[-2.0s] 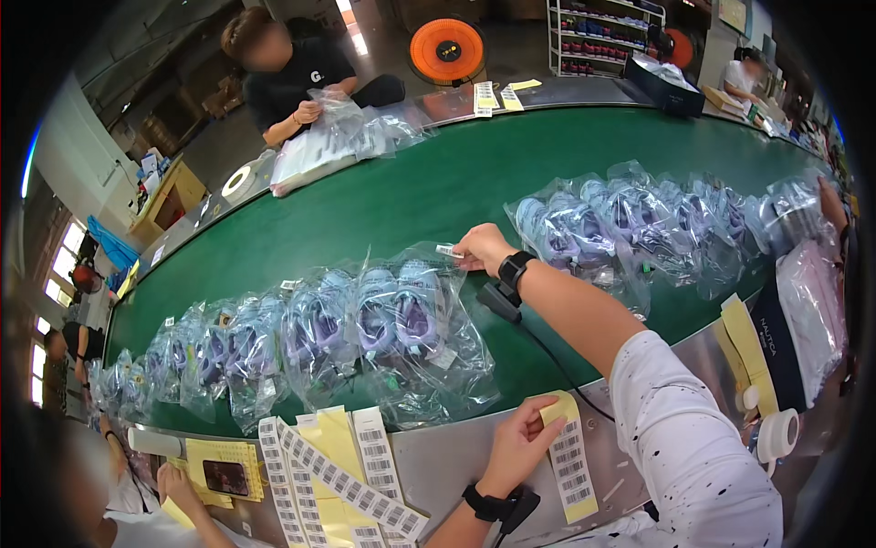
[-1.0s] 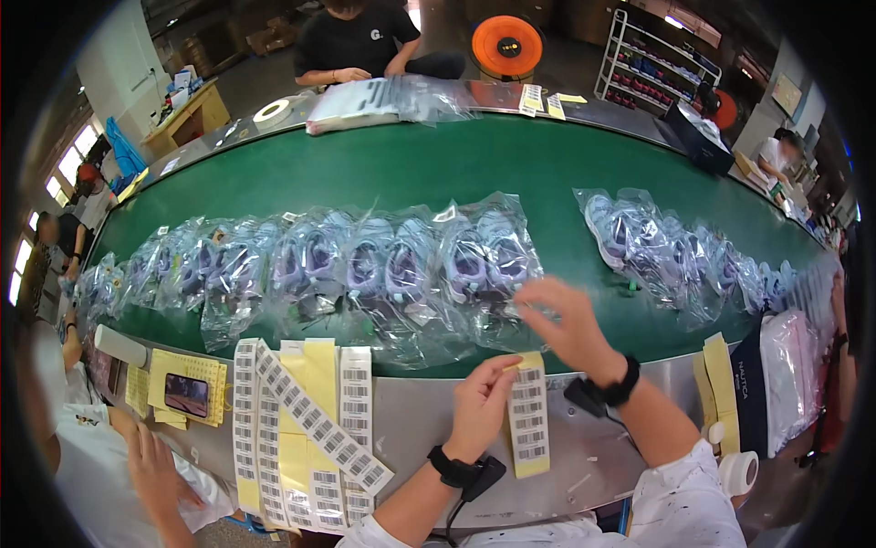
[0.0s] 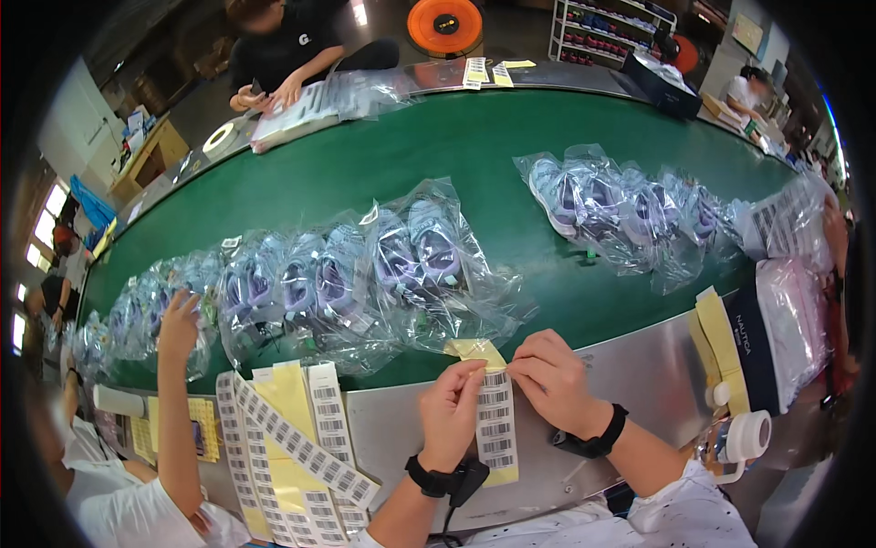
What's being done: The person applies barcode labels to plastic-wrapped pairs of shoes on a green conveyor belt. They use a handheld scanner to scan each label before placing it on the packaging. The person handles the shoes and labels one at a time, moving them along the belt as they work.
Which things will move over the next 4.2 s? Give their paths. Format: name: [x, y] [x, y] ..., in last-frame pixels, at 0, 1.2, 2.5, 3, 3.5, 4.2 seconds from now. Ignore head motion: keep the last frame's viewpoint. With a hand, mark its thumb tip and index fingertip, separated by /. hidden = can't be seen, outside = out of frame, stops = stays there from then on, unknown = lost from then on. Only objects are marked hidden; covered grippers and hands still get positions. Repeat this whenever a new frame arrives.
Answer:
short barcode label strip with yellow backing: [495, 418] [528, 404] [529, 402] [526, 409] [534, 412] [553, 397]
bagged pair of blue and purple shoes: [572, 196] [572, 196] [523, 204] [441, 231] stops
small white barcode label: [494, 375] [468, 178] [386, 192] stops
left hand: [479, 374]/[481, 364] [510, 384]/[497, 351] [519, 374]/[520, 360] [518, 377]/[517, 366] [531, 376]/[527, 369] [555, 374]/[540, 345]
right hand: [517, 374]/[516, 366] [476, 182]/[479, 183] [547, 199]/[549, 182] [542, 368]/[541, 359] [552, 371]/[552, 365] [570, 364]/[572, 360]

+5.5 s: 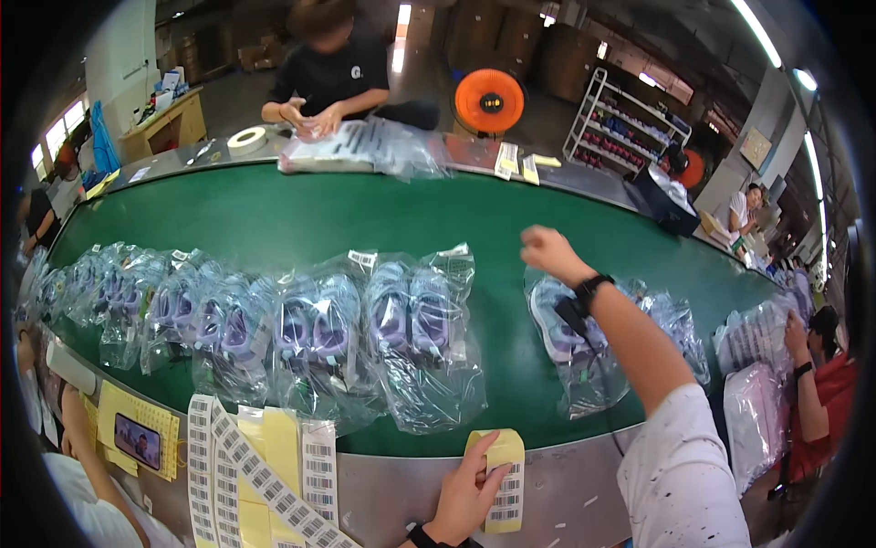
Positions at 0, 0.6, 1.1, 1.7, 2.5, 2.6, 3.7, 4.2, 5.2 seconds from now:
short barcode label strip with yellow backing: [505, 479] [504, 474] [513, 479] [507, 403] [509, 442] [513, 439] [523, 451] [532, 452] [536, 455]
bagged pair of blue and purple shoes: [568, 322] [493, 313] [480, 315] stops
bagged pair of blue and purple shoes: [664, 329] [664, 329] [664, 329] [664, 329] [664, 329] [664, 329] [664, 329] [664, 329] [563, 331]
small white barcode label: hidden hidden [511, 455] [540, 362] [561, 277] [561, 276] [513, 287] [499, 297] hidden
left hand: [506, 470]/[492, 437] [495, 465]/[494, 446] [507, 461]/[505, 441] [509, 446]/[494, 419] [489, 436]/[492, 426] [492, 433]/[496, 423] [504, 438]/[506, 428] [515, 438]/[517, 428] [520, 432]/[519, 418]
right hand: [523, 253]/[523, 231] [510, 364]/[518, 325] [534, 452]/[535, 448] [551, 356]/[549, 359] [560, 316]/[571, 288] [553, 307]/[565, 285] [523, 288]/[529, 288] [511, 295]/[519, 300] [594, 336]/[594, 316]

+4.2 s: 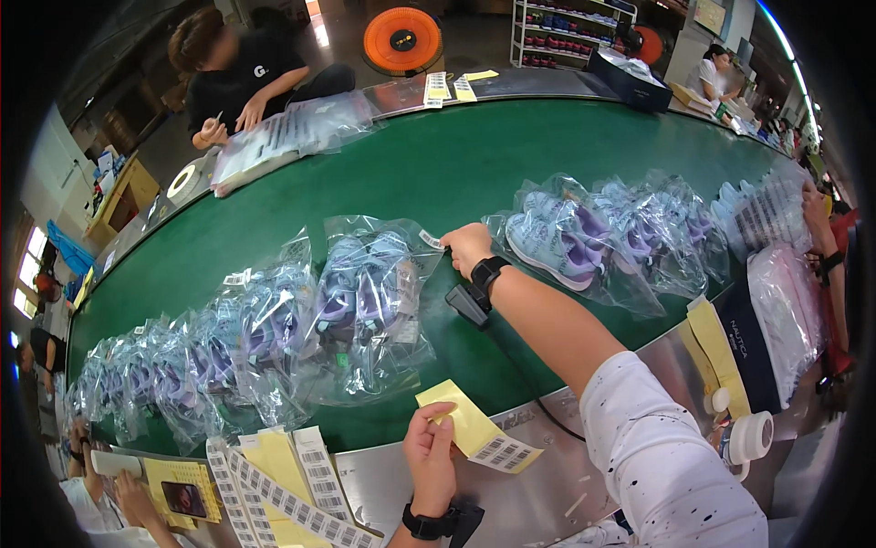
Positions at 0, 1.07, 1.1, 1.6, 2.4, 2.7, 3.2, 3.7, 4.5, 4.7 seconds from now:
short barcode label strip with yellow backing: [475, 430] [490, 430] [484, 429] [491, 419] [522, 420] [539, 426] [521, 416] stops
bagged pair of blue and purple shoes: [558, 240] [492, 270] [484, 275] [378, 308] stops
small white barcode label: hidden hidden hidden [555, 459] [597, 498] [605, 485] [517, 293] [484, 175] [430, 220] [427, 233]
left hand: [449, 418]/[452, 404] [459, 407]/[457, 390] [449, 409]/[446, 391] [472, 415]/[473, 397] [531, 443]/[534, 421] [540, 446]/[544, 417] [535, 446]/[526, 414] [524, 454]/[518, 421] [532, 455]/[523, 424] [535, 454]/[526, 422]
right hand: [447, 235]/[456, 238] [543, 263]/[540, 236] [518, 280]/[517, 254] [508, 441]/[507, 437] [546, 427]/[546, 419] [557, 424]/[560, 419] [555, 290]/[554, 270] [451, 231]/[470, 197] [452, 210]/[454, 213] [445, 225]/[448, 226]

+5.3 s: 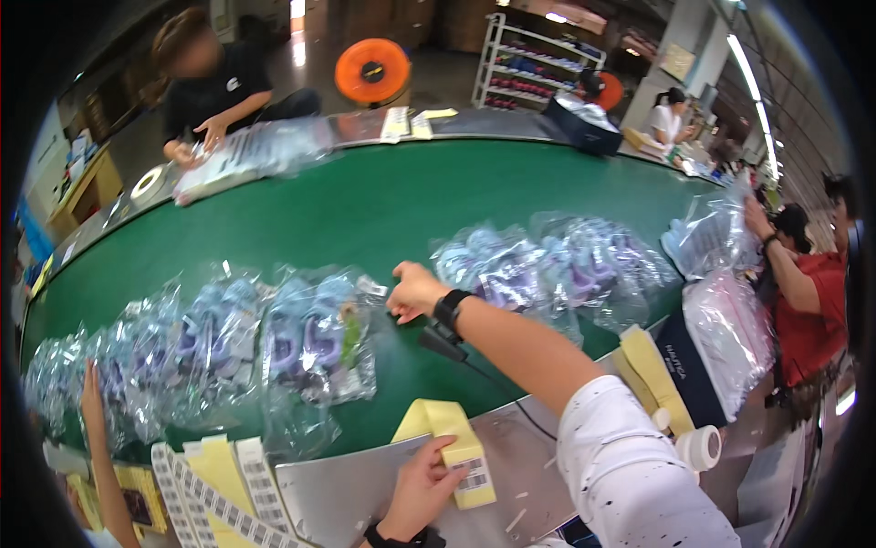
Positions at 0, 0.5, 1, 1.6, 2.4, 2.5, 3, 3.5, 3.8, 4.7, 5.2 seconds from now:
short barcode label strip with yellow backing: [456, 438] [464, 428] [443, 423] [462, 420] [460, 396] [453, 395] [464, 393] [469, 391] [473, 389] [471, 383] [496, 397]
bagged pair of blue and purple shoes: [490, 271] [482, 280] [406, 304] stops
small white barcode label: hidden hidden [472, 443] [502, 451] [477, 218] [452, 225] [475, 212] [454, 241] [441, 241] stops
small white barcode label: hidden hidden hidden hidden [487, 444] [485, 445] [496, 445] [500, 443] [501, 440] [500, 414] [535, 424]
left hand: [466, 471]/[454, 441] [472, 461]/[460, 430] [439, 447]/[435, 428] [466, 449]/[465, 442] [481, 449]/[467, 420] [482, 447]/[468, 419] [490, 448]/[476, 421] [493, 447]/[480, 420] [492, 440]/[474, 409] [490, 420]/[487, 406] [519, 432]/[519, 417]
right hand: [394, 295]/[394, 285] [498, 273]/[507, 253] [457, 412]/[454, 404] [488, 447]/[487, 440] [449, 246]/[459, 230] [433, 245]/[444, 231] [465, 228]/[469, 221] [438, 241]/[441, 239] [482, 236]/[483, 214] [506, 392]/[500, 384] [542, 423]/[541, 417]

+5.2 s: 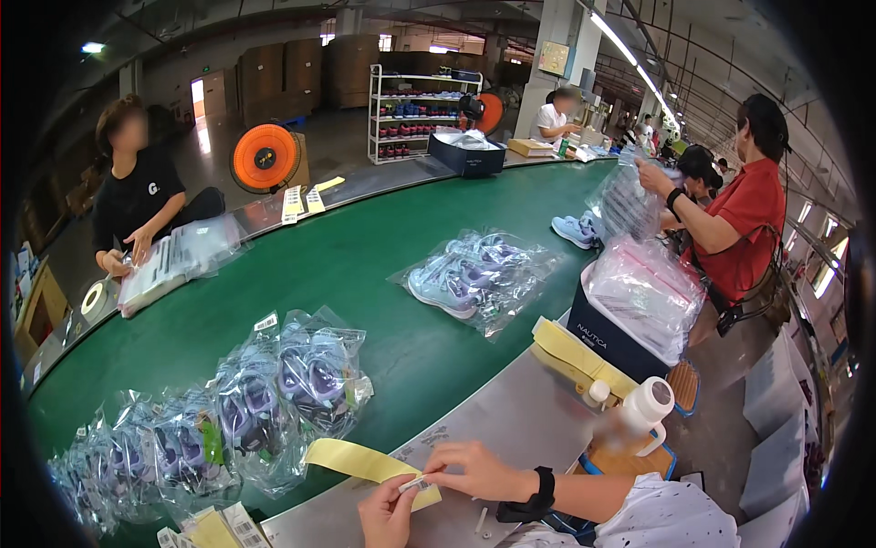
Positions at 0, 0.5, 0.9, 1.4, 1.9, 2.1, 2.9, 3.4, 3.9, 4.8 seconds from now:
short barcode label strip with yellow backing: [370, 464] [363, 447] [358, 450] [361, 449] [369, 430] [372, 429] [388, 422] [414, 422] [405, 416] outside
bagged pair of blue and purple shoes: [449, 284] [449, 284] [449, 284] [449, 284] [449, 284] [449, 284] [415, 302] [362, 332] [321, 342] [321, 342]
small white barcode label: [415, 484] [395, 427] [334, 313] [341, 322] [337, 320] [338, 320] [226, 393] stops
left hand: [410, 493]/[407, 478] [413, 485]/[398, 464] [415, 487]/[399, 467] [419, 489]/[405, 468] [425, 484]/[409, 464] [428, 481]/[412, 461] [448, 477]/[440, 458] [439, 462]/[438, 453] [430, 450]/[428, 441] outside
right hand: [430, 480]/[428, 474] [436, 421]/[438, 422] [370, 315]/[371, 319] [353, 331]/[349, 340] [345, 327]/[341, 330] [346, 325]/[343, 329] [419, 290]/[417, 277] [388, 348]/[381, 334] [446, 433]/[434, 416] outside

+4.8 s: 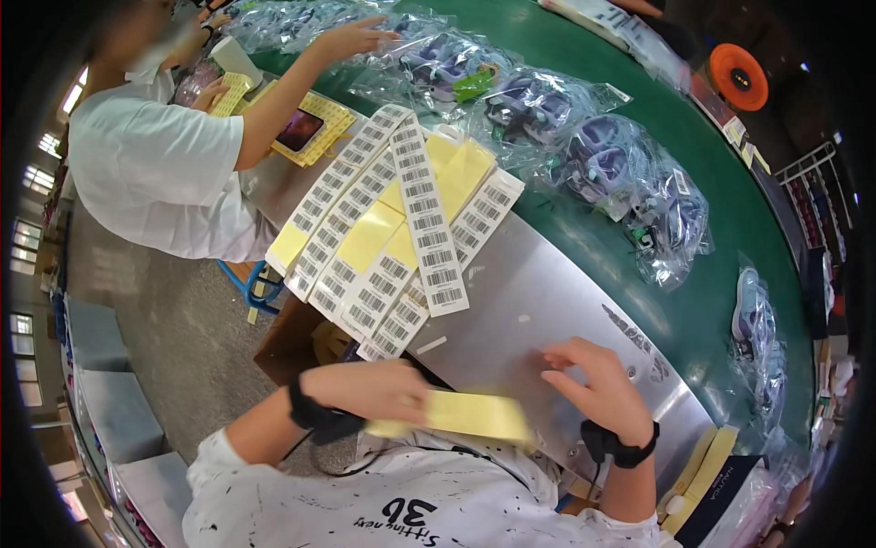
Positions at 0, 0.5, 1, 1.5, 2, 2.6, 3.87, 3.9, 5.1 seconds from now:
short barcode label strip with yellow backing: [458, 414] [303, 337] hidden hidden hidden hidden hidden hidden hidden
long barcode label strip: [426, 216] [443, 198] [456, 330] [599, 373] [569, 379] [548, 384] [548, 381] [550, 392] [562, 404]
small white barcode label: hidden hidden hidden hidden [664, 314] [644, 318] [636, 315] [639, 317] [656, 195]
left hand: [423, 425]/[415, 417] [296, 355]/[291, 350] [339, 290]/[344, 281] [667, 350]/[662, 352] [643, 311]/[656, 279] [637, 310]/[642, 303] [625, 318]/[630, 305] [625, 324]/[632, 308] [630, 327]/[636, 312]
right hand: [555, 375]/[555, 356] [456, 295]/[448, 275] [564, 385]/[552, 396] [697, 329]/[688, 311] [655, 335]/[649, 346] [636, 332]/[633, 340] [646, 327]/[649, 328] [647, 332]/[651, 333] [663, 197]/[665, 214]

